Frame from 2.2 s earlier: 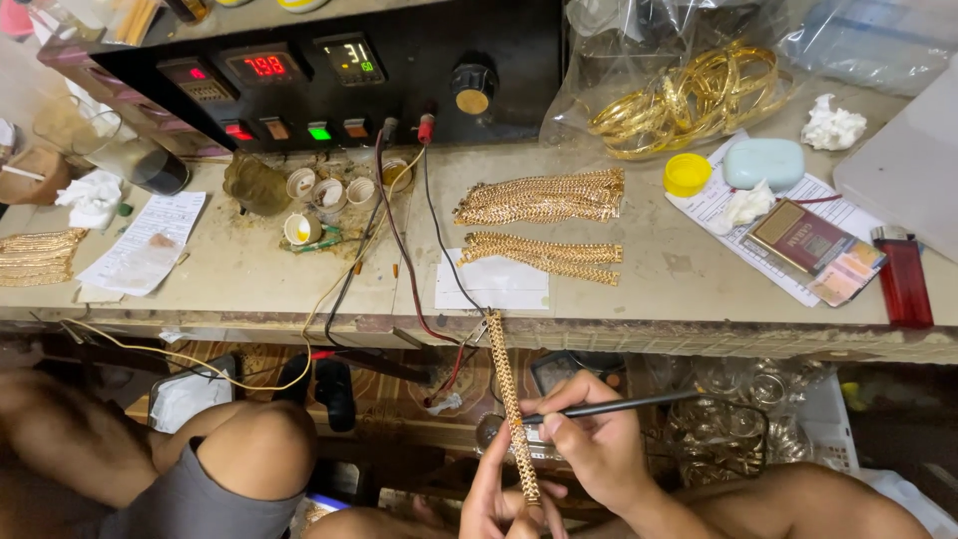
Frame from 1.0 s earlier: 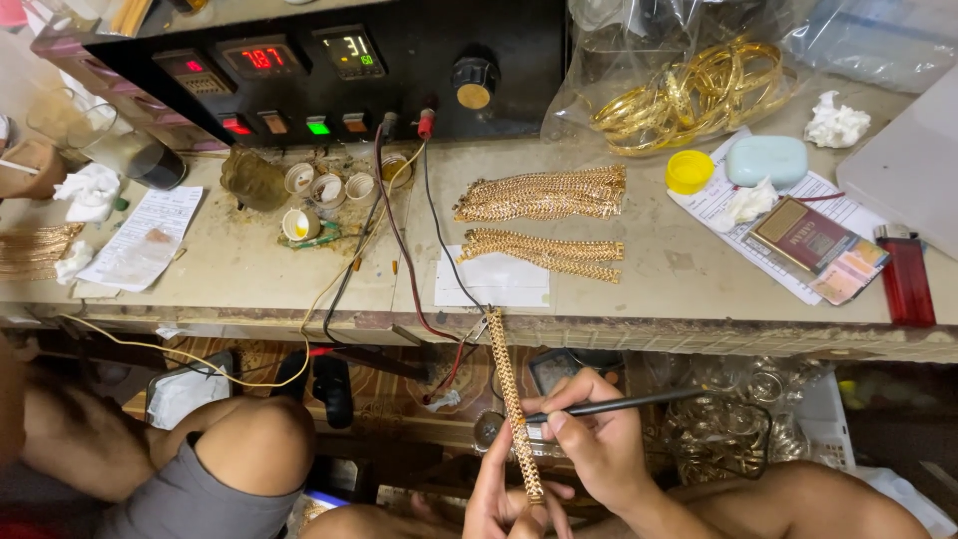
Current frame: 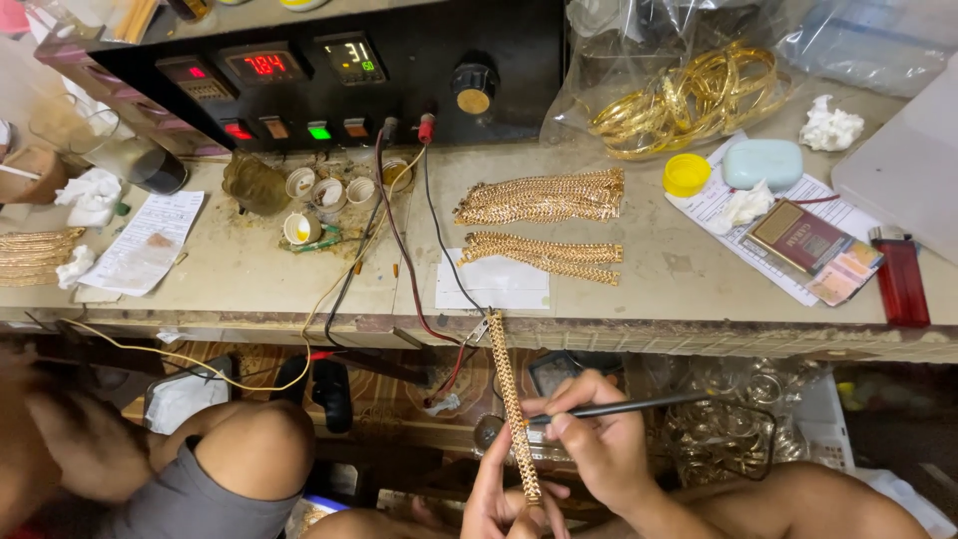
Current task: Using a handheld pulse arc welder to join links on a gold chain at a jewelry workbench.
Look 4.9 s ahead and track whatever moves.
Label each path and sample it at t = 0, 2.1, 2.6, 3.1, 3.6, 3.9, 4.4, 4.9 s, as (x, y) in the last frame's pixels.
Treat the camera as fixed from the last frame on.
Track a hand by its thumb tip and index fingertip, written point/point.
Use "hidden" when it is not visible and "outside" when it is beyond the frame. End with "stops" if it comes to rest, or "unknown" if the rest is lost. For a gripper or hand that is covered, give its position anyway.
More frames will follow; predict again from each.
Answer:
black electrode pen with black cable: (617, 407) (602, 394) (594, 407) stops
left hand: (539, 510)/(512, 420) (498, 479)/(494, 400) (501, 478)/(497, 397) (499, 490)/(500, 398) stops
right hand: (556, 411)/(556, 416) (545, 402)/(544, 392) (526, 413)/(534, 410) stops

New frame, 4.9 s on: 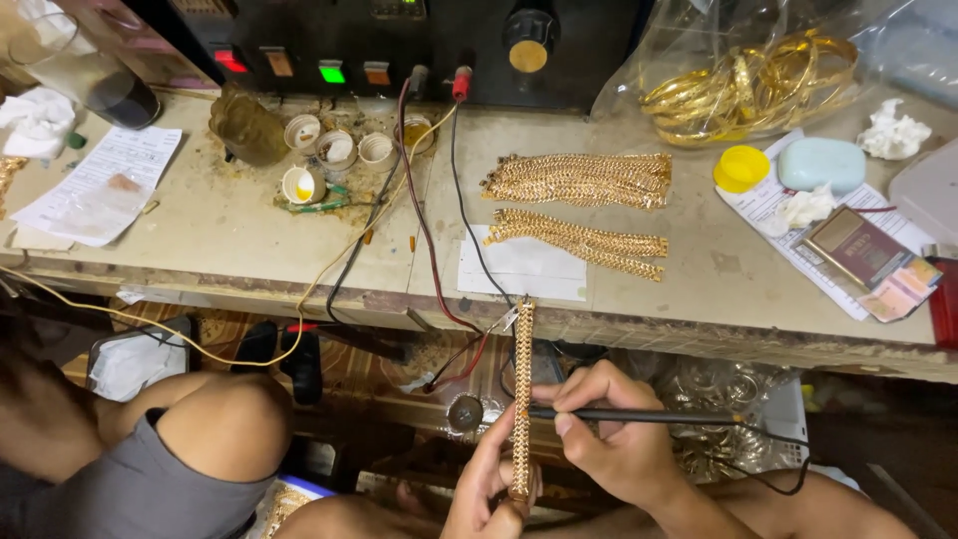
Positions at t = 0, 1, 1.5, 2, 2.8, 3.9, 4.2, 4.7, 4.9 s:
left hand: (524, 496)/(518, 395) (540, 487)/(518, 393) (535, 487)/(520, 393) (537, 490)/(520, 395) (548, 481)/(518, 393) (541, 489)/(521, 397) (537, 483)/(520, 394) (533, 493)/(527, 391) (533, 495)/(529, 392)
right hand: (559, 417)/(567, 415) (565, 401)/(572, 400) (560, 402)/(566, 401) (565, 400)/(571, 399) (568, 399)/(572, 400) stops

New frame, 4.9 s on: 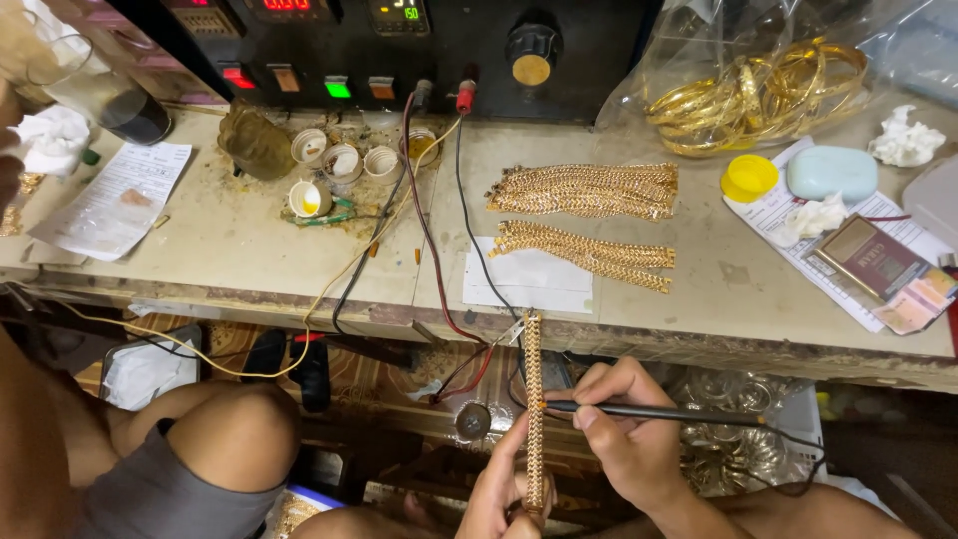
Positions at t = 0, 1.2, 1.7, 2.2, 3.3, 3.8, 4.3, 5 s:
left hand: (541, 508)/(536, 402) (544, 495)/(529, 403) (562, 495)/(528, 403) (557, 488)/(533, 403) (545, 494)/(530, 401) stops

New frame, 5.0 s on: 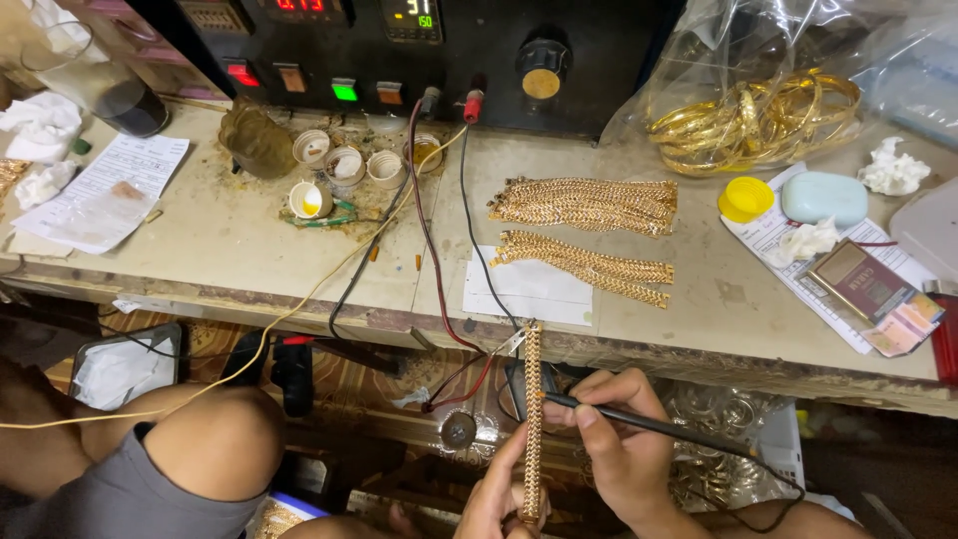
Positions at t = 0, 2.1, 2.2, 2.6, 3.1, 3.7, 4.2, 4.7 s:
left hand: (539, 514)/(528, 414) (563, 509)/(527, 414) (562, 506)/(526, 414) unknown

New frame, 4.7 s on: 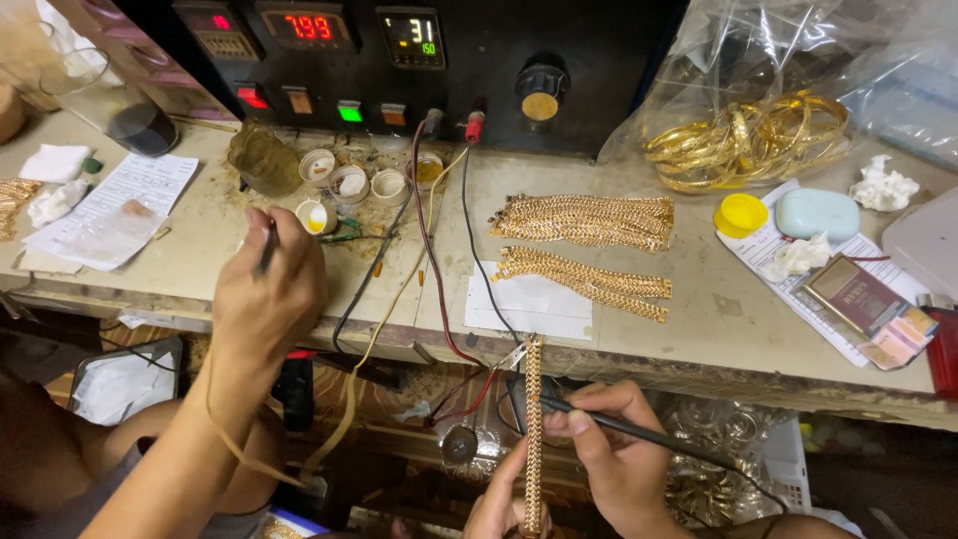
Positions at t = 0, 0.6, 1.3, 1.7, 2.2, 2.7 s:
black electrode pen with black cable: (635, 430) (671, 409) (638, 375) (645, 380) stops
left hand: (561, 529)/(528, 430) (525, 534)/(515, 431) (515, 535)/(530, 442) unknown
right hand: (572, 417)/(576, 410) (613, 386)/(622, 368) (556, 389)/(560, 389) (560, 388)/(563, 388) (569, 389)/(573, 389) (572, 391)/(575, 389)

